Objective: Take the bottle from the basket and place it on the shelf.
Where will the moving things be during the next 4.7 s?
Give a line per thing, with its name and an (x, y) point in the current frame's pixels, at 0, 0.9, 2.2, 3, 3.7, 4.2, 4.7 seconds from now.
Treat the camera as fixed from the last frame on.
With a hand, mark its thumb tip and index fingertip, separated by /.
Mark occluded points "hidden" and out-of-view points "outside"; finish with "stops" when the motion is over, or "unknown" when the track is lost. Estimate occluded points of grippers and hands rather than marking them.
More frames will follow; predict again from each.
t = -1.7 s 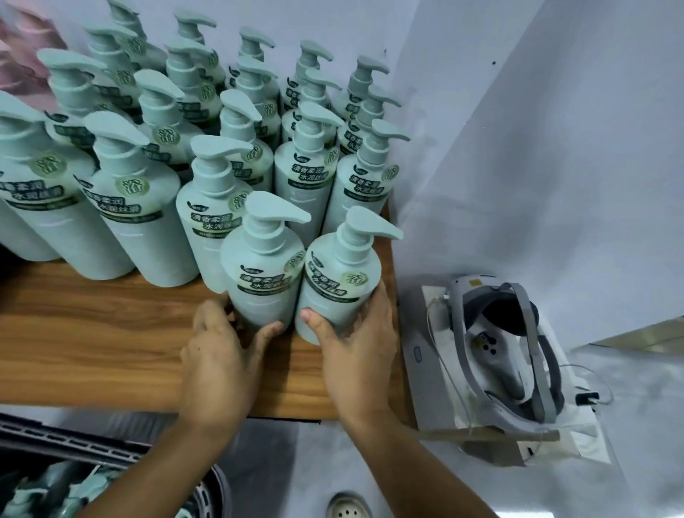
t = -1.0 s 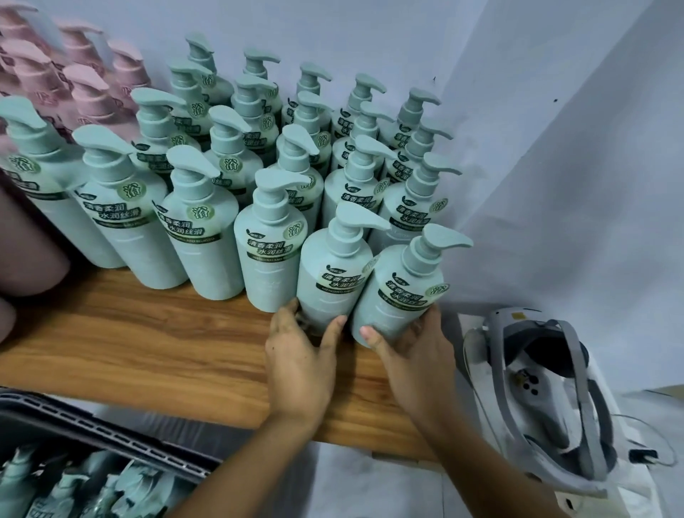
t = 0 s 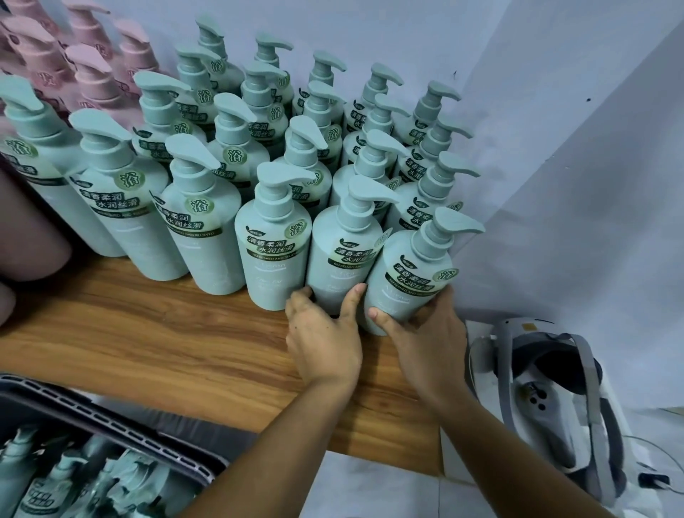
green pump bottle: (343, 251) (340, 263) (382, 250) stops
green pump bottle: (411, 276) (403, 275) (427, 281) stops
green pump bottle: hidden hidden (13, 493) (13, 493) (17, 474) (26, 497) outside
left hand: (358, 281)/(313, 289) (381, 198)/(375, 185) (208, 327)/(232, 316) outside (10, 513)/outside outside outside
right hand: (367, 312)/(422, 276) (383, 279)/(439, 237) (282, 455)/(256, 434) outside/(143, 495) outside outside outside

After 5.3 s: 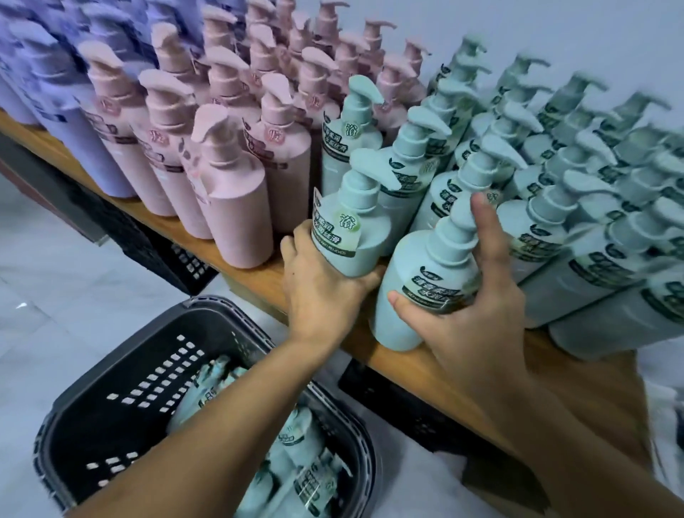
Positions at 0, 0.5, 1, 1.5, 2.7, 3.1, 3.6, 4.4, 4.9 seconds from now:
green pump bottle: (347, 229) (348, 235) (341, 223) (318, 201) stops
green pump bottle: (427, 283) (424, 279) (408, 264) (373, 238) (370, 224) stops
green pump bottle: (299, 419) (299, 419) (299, 419) (299, 419) (299, 419) (299, 419) (299, 419) (299, 435) (232, 426)
green pump bottle: hidden hidden hidden hidden (275, 505) outside outside (312, 502) (296, 476)
left hand: (387, 267)/(328, 223) (388, 266)/(326, 223) (360, 264)/(312, 229) (321, 248)/(289, 219) (259, 435)/(261, 426) (258, 506)/(263, 487) (247, 509)/(257, 501) (318, 433)/(294, 416) (264, 434)/(226, 372)
right hand: (389, 296)/(460, 203) (387, 295)/(480, 220) (373, 309)/(418, 264) (342, 275)/(397, 240) (284, 468)/(290, 475) (286, 483)/(326, 481) (250, 494)/(309, 484) (290, 500)/(345, 451) (258, 493)/(328, 411)

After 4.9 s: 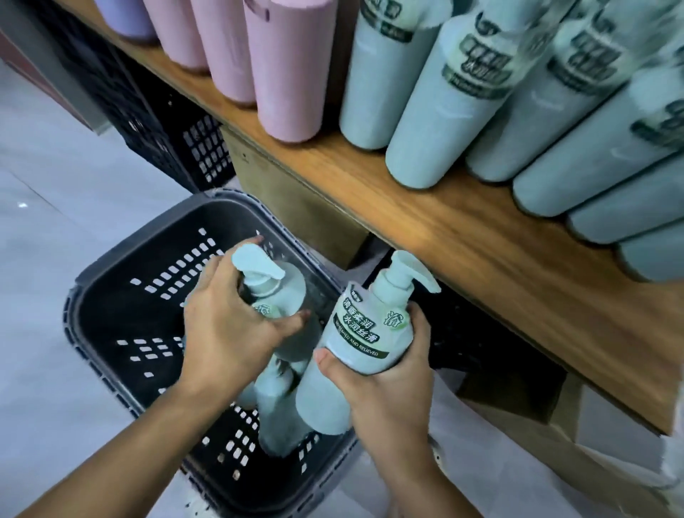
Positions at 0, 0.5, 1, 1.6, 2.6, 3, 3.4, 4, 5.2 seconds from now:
green pump bottle: (273, 301) (539, 142) (615, 134) (571, 161) (557, 112) (555, 114) (545, 118) stops
green pump bottle: (356, 350) outside outside outside (627, 175) (632, 175) (621, 174) stops
green pump bottle: (267, 366) (267, 366) (267, 366) (267, 366) (267, 366) (267, 366) (267, 366) (267, 366) (263, 381)
left hand: (309, 312)/(267, 243) (603, 189)/(564, 31) (642, 177)/(666, 22) (607, 223)/(513, 102) (546, 180)/(488, 143) (524, 193)/(484, 134) (378, 253)/(389, 233) (253, 392)/(241, 382) (273, 360)/(265, 344)
right hand: (309, 364)/(384, 295) (579, 254)/outside (576, 238)/outside (546, 270)/(662, 218) (529, 238)/(576, 214) (531, 231)/(583, 212) (438, 306)/(453, 287) (288, 397)/(295, 409) (273, 391)/(328, 377)

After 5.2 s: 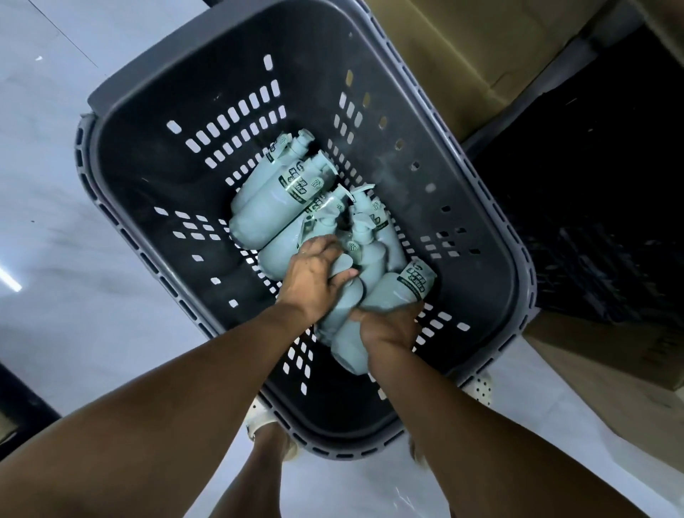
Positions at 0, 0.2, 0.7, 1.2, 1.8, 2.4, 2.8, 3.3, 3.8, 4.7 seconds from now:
green pump bottle: (340, 297) (343, 297) (385, 280) hidden hidden hidden hidden outside outside outside
green pump bottle: (379, 315) (381, 318) (421, 321) outside hidden outside outside outside outside outside
left hand: (352, 273)/(340, 253) (359, 277)/(345, 255) (408, 248)/(376, 229) unknown
right hand: (347, 309)/(409, 302) (363, 302)/(383, 309) (409, 348)/(403, 301) outside unknown

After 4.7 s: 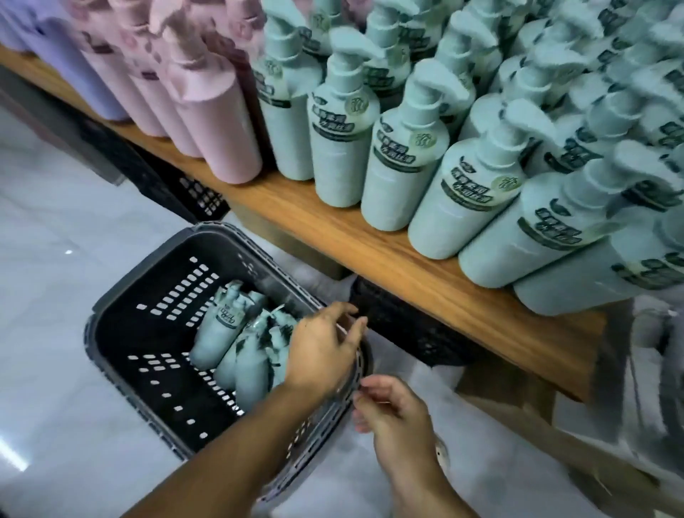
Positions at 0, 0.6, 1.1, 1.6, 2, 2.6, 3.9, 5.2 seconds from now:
green pump bottle: (219, 331) (219, 331) (205, 334) (212, 341) (179, 342) (111, 190) (220, 142) (227, 141)
green pump bottle: (252, 368) (252, 368) (242, 367) (241, 368) (226, 363) (260, 257) (313, 200) (302, 191)
left hand: (364, 316)/(359, 311) (201, 380)/(193, 381) (221, 353)/(197, 316) (223, 360)/(201, 335) (211, 359)/(179, 335) (184, 237)/(123, 178) (267, 179)/(209, 153) (247, 190)/(205, 148)
right hand: (354, 399)/(355, 390) (220, 397)/(230, 404) (209, 371)/(259, 378) (214, 372)/(254, 372) (197, 371)/(233, 346) (182, 275)/(251, 225) (261, 232)/(331, 183) (258, 223)/(320, 185)

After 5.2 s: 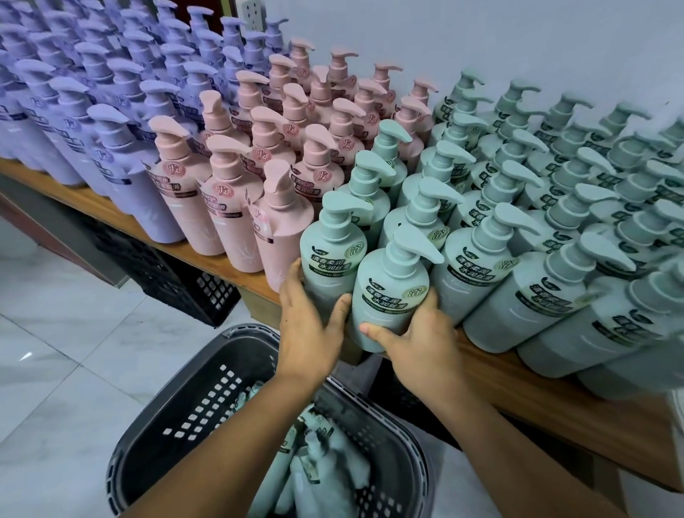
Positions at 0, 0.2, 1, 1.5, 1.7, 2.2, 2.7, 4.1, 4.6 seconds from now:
green pump bottle: (389, 290) (389, 288) (394, 278) (395, 274) (390, 276) (394, 275) (397, 276) hidden hidden
green pump bottle: hidden hidden hidden hidden hidden (286, 468) (286, 468) (278, 454) (275, 452)
green pump bottle: (332, 490) (332, 490) (332, 490) (332, 490) (332, 490) (332, 490) (332, 490) (326, 468) (318, 456)
left hand: (347, 296)/(305, 259) (374, 339)/(307, 279) (381, 326)/(361, 314) (387, 324)/(356, 308) (377, 339)/(351, 325) (354, 297)/(313, 296) (353, 293)/(315, 295) (293, 467)/(266, 447) (296, 473)/(261, 450)
right hand: (359, 327)/(410, 285) (359, 324)/(412, 282) (363, 314)/(415, 281) (366, 311)/(415, 278) (367, 337)/(406, 299) (370, 315)/(417, 281) (374, 310)/(418, 293) (307, 495)/(344, 461) (291, 478)/(332, 456)

